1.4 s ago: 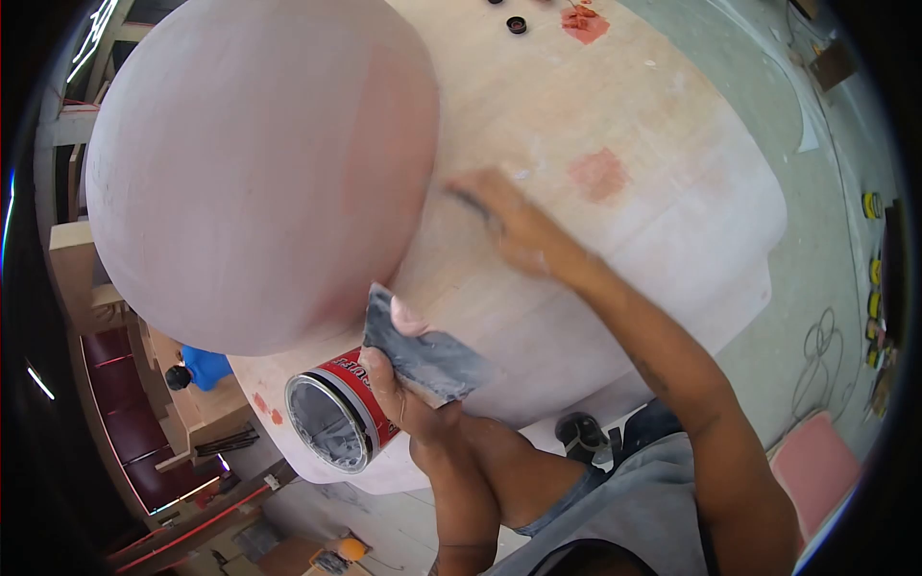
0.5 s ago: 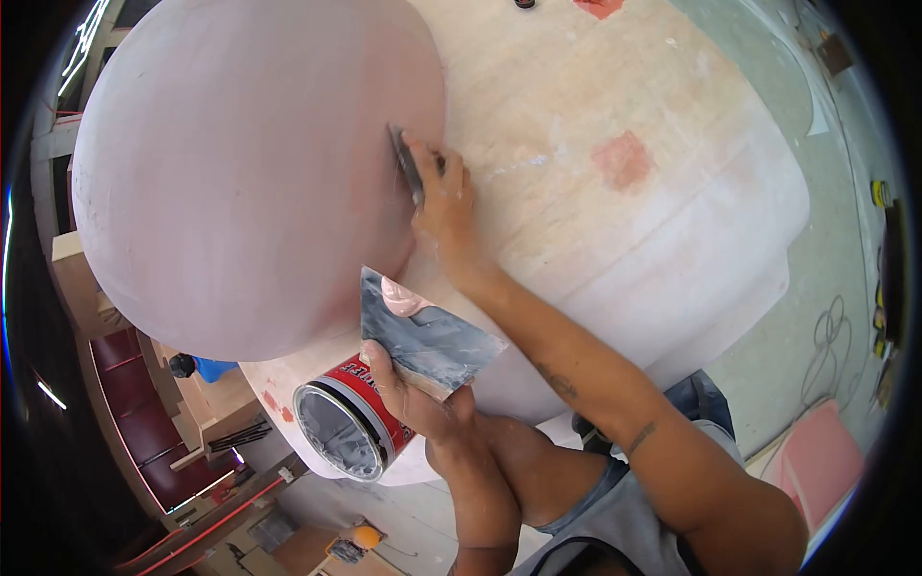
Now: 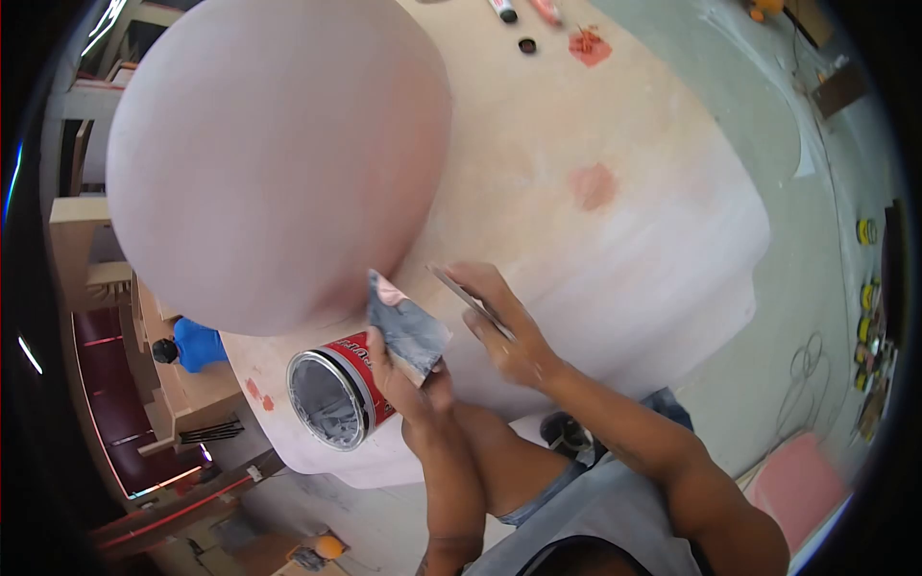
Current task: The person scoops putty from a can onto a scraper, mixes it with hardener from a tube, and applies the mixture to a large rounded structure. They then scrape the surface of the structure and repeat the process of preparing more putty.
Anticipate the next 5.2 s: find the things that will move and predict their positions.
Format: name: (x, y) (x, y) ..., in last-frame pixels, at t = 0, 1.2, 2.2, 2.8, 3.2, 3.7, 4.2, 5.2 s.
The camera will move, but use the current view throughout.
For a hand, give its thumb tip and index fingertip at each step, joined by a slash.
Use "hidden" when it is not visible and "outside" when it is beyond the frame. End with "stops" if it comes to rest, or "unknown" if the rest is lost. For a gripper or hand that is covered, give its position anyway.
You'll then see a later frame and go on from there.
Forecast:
metal putty scraper with wooden grip: (405, 328) (751, 529) (741, 560) (571, 448) (511, 393) (499, 379) (504, 382) (483, 378)
gray metal putty scraper: (470, 300) hidden (811, 480) (690, 317) (169, 96) (108, 150) (148, 151) (142, 153)
left hand: (367, 335)/(386, 311) (742, 544)/(751, 509) outside/(727, 548) (533, 456)/(555, 436) (479, 395)/(494, 386) (478, 384)/(487, 360) (485, 386)/(494, 362) (455, 384)/(467, 362)

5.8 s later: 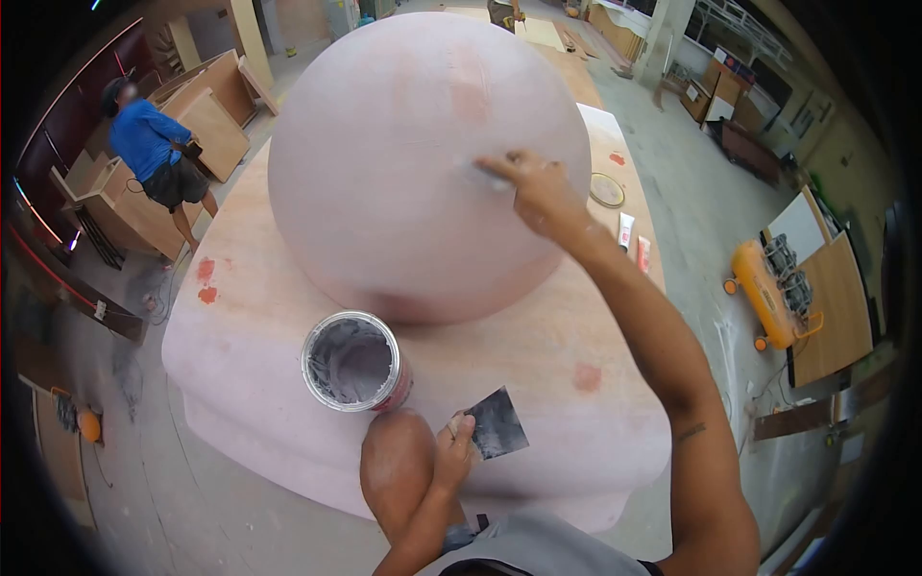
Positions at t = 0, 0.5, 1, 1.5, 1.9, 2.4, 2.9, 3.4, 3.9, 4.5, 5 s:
metal putty scraper with wooden grip: (496, 426) (482, 419) (480, 421) (527, 455) (591, 530) (636, 548) (605, 490) (557, 412) (529, 390) (540, 401) (533, 393)
gray metal putty scraper: (490, 174) (451, 49) (478, 144) (557, 429) (592, 459) (643, 409) (648, 480) (463, 126) (405, 54) (420, 170) (408, 44)
left hand: (467, 418)/(481, 416) (451, 413)/(465, 410) (450, 413)/(461, 410) (515, 451)/(509, 435) (558, 532)/(557, 523) (620, 543)/(628, 521) (589, 505)/(593, 480) (549, 404)/(557, 396) (520, 389)/(527, 380) (533, 402)/(539, 393) (526, 393)/(531, 384)
right hand: (521, 174)/(484, 150) (487, 58)/(446, 42) (506, 159)/(471, 131) (544, 447)/(552, 430) (576, 456)/(574, 421) (656, 418)/(638, 425) (664, 479)/(648, 467) (488, 134)/(473, 115) (426, 56)/(398, 53) (439, 184)/(408, 159) (426, 44)/(395, 44)

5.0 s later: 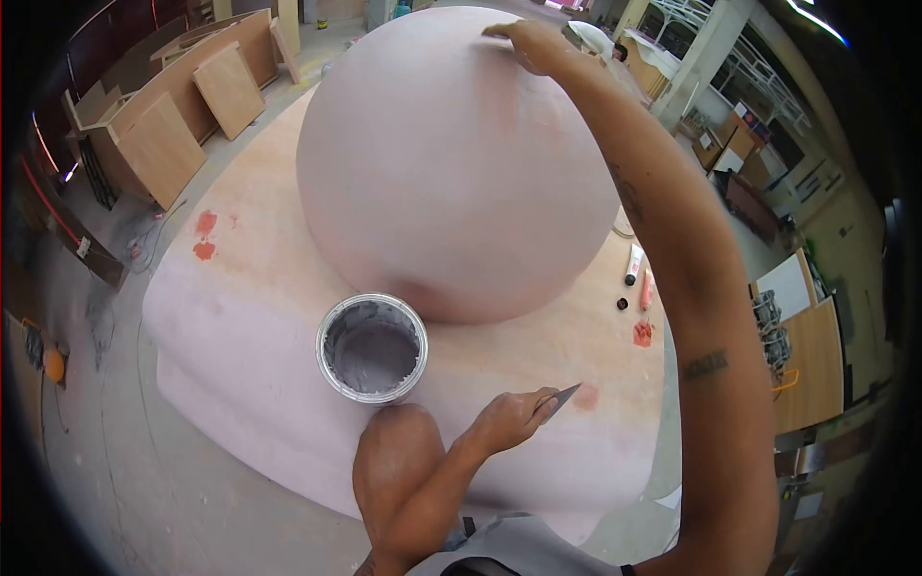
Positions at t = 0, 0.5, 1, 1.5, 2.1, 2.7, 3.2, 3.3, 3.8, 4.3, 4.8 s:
metal putty scraper with wooden grip: (559, 402) (560, 406) (562, 405) (554, 394) (492, 363) (534, 386) (529, 379) (533, 383) (493, 362) (535, 383) (565, 385)
gray metal putty scraper: (497, 36) (507, 129) (525, 130) (502, 86) (565, 300) (552, 82) (515, 107) (517, 127) (562, 282) (642, 398) (607, 122)
left hand: (554, 401)/(556, 393) (555, 406)/(558, 399) (556, 405)/(557, 395) (547, 394)/(548, 384) (458, 356)/(475, 349) (512, 367)/(526, 371) (506, 356)/(518, 361) (509, 360)/(520, 364) (463, 351)/(478, 346) (496, 375)/(515, 365) (557, 383)/(559, 370)
right hand: (516, 41)/(482, 32) (525, 151)/(500, 117) (553, 147)/(513, 122) (531, 98)/(497, 76) (559, 304)/(535, 263) (586, 103)/(540, 71) (538, 123)/(509, 94) (540, 145)/(513, 114) (572, 295)/(543, 255) (647, 406)/(649, 376) (608, 144)/(606, 116)

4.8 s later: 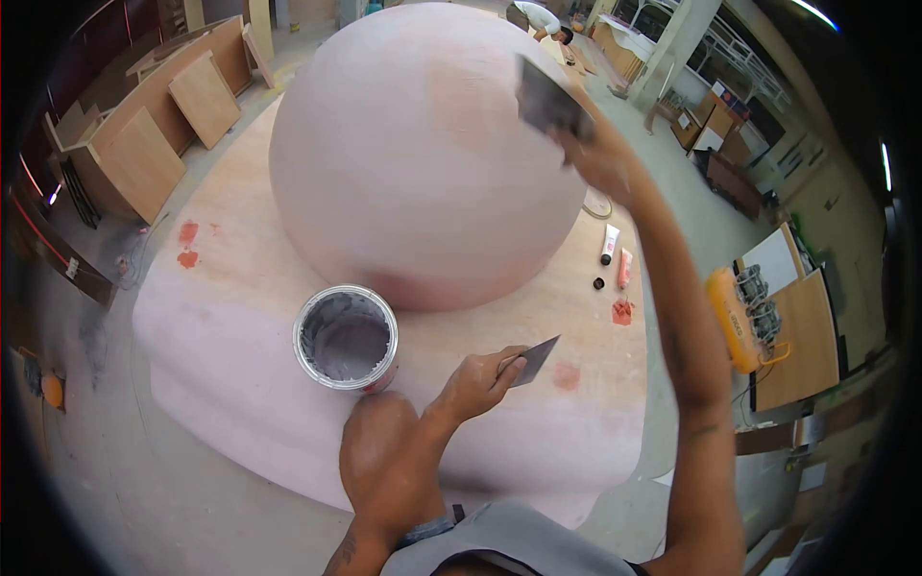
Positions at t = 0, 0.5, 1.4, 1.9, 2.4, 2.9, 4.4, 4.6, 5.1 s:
metal putty scraper with wooden grip: (532, 361) (515, 343) (464, 318) (492, 333) (487, 321) (487, 325) (489, 333) (480, 344) (585, 495)
gray metal putty scraper: (550, 101) (457, 37) (493, 229) (505, 83) (476, 76) (490, 162) (487, 170) (547, 317) (645, 526)
left hand: (523, 360)/(525, 348) (507, 342)/(510, 333) (431, 311)/(447, 306) (456, 317)/(480, 314) (459, 306)/(475, 305) (462, 310)/(477, 308) (458, 316)/(472, 314) (452, 336)/(467, 333) (565, 491)/(585, 484)
right hand: (551, 122)/(551, 95) (481, 39)/(463, 32) (530, 246)/(490, 213) (538, 104)/(491, 67) (506, 91)/(470, 67) (512, 177)/(480, 149) (520, 182)/(483, 153) (549, 324)/(525, 284) (629, 532)/(660, 521)

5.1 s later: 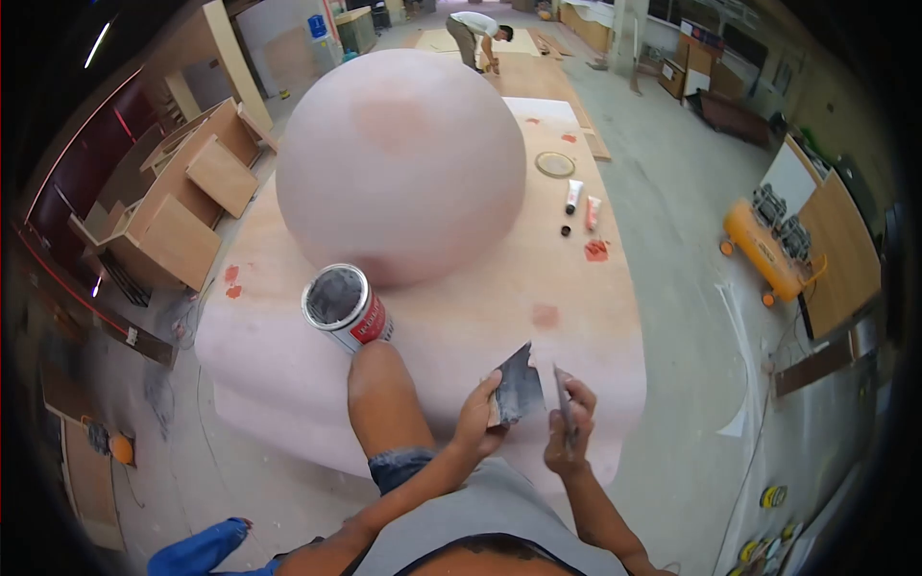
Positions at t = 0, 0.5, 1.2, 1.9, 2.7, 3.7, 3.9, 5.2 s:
metal putty scraper with wooden grip: (516, 387) (604, 440) (583, 443) (429, 440) (350, 332) (703, 523) (741, 506) (760, 245)
gray metal putty scraper: (563, 406) (619, 456) (633, 433) (483, 501) hidden (700, 560) (732, 528) (777, 266)
open red and white putty can: (346, 308) (346, 308) (346, 308) (346, 308) (398, 311) (506, 274) stops
left hand: (490, 380)/(514, 377) (587, 418)/(602, 411) (571, 427)/(592, 436) (412, 434)/(429, 436) (344, 347)/(355, 325) (698, 524)/(693, 527) (736, 514)/(729, 509) (755, 244)/(752, 246)
right hand: (554, 417)/(572, 395) (629, 437)/(609, 423) (648, 430)/(628, 429) (480, 511)/(491, 506) outside (711, 562)/(702, 558) (742, 529)/(735, 526) (784, 262)/(778, 263)

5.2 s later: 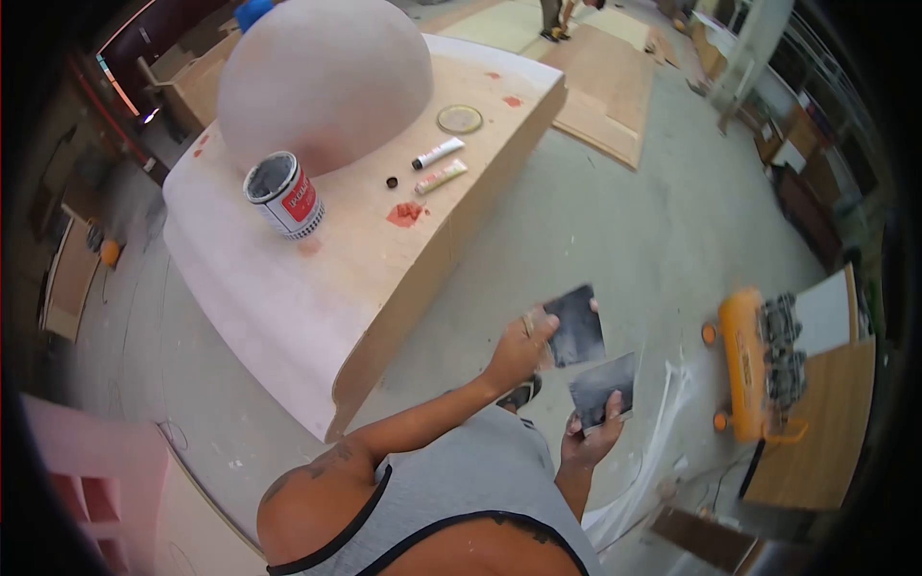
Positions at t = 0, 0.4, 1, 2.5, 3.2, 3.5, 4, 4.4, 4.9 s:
metal putty scraper with wooden grip: (572, 327) (640, 299) (624, 156) (640, 85) (589, 65) (584, 39) (550, 35) (556, 75) hidden
gray metal putty scraper: (604, 390) (739, 297) (680, 204) (680, 116) (606, 66) (583, 50) (550, 31) (519, 44) (526, 48)
left hand: (546, 314)/(555, 318) (636, 304)/(640, 305) (609, 146)/(617, 154) (638, 81)/(633, 84) (582, 62)/(583, 65) (575, 34)/(576, 38) (543, 33)/(544, 36) (558, 74)/(555, 78) (624, 129)/(624, 138)
right hand: (620, 395)/(613, 387) (724, 296)/(723, 289) (688, 199)/(677, 198) (681, 122)/(673, 123) (601, 69)/(600, 58) (581, 78)/(577, 80) (552, 29)/(551, 34) (524, 45)/(520, 46) (533, 53)/(523, 43)

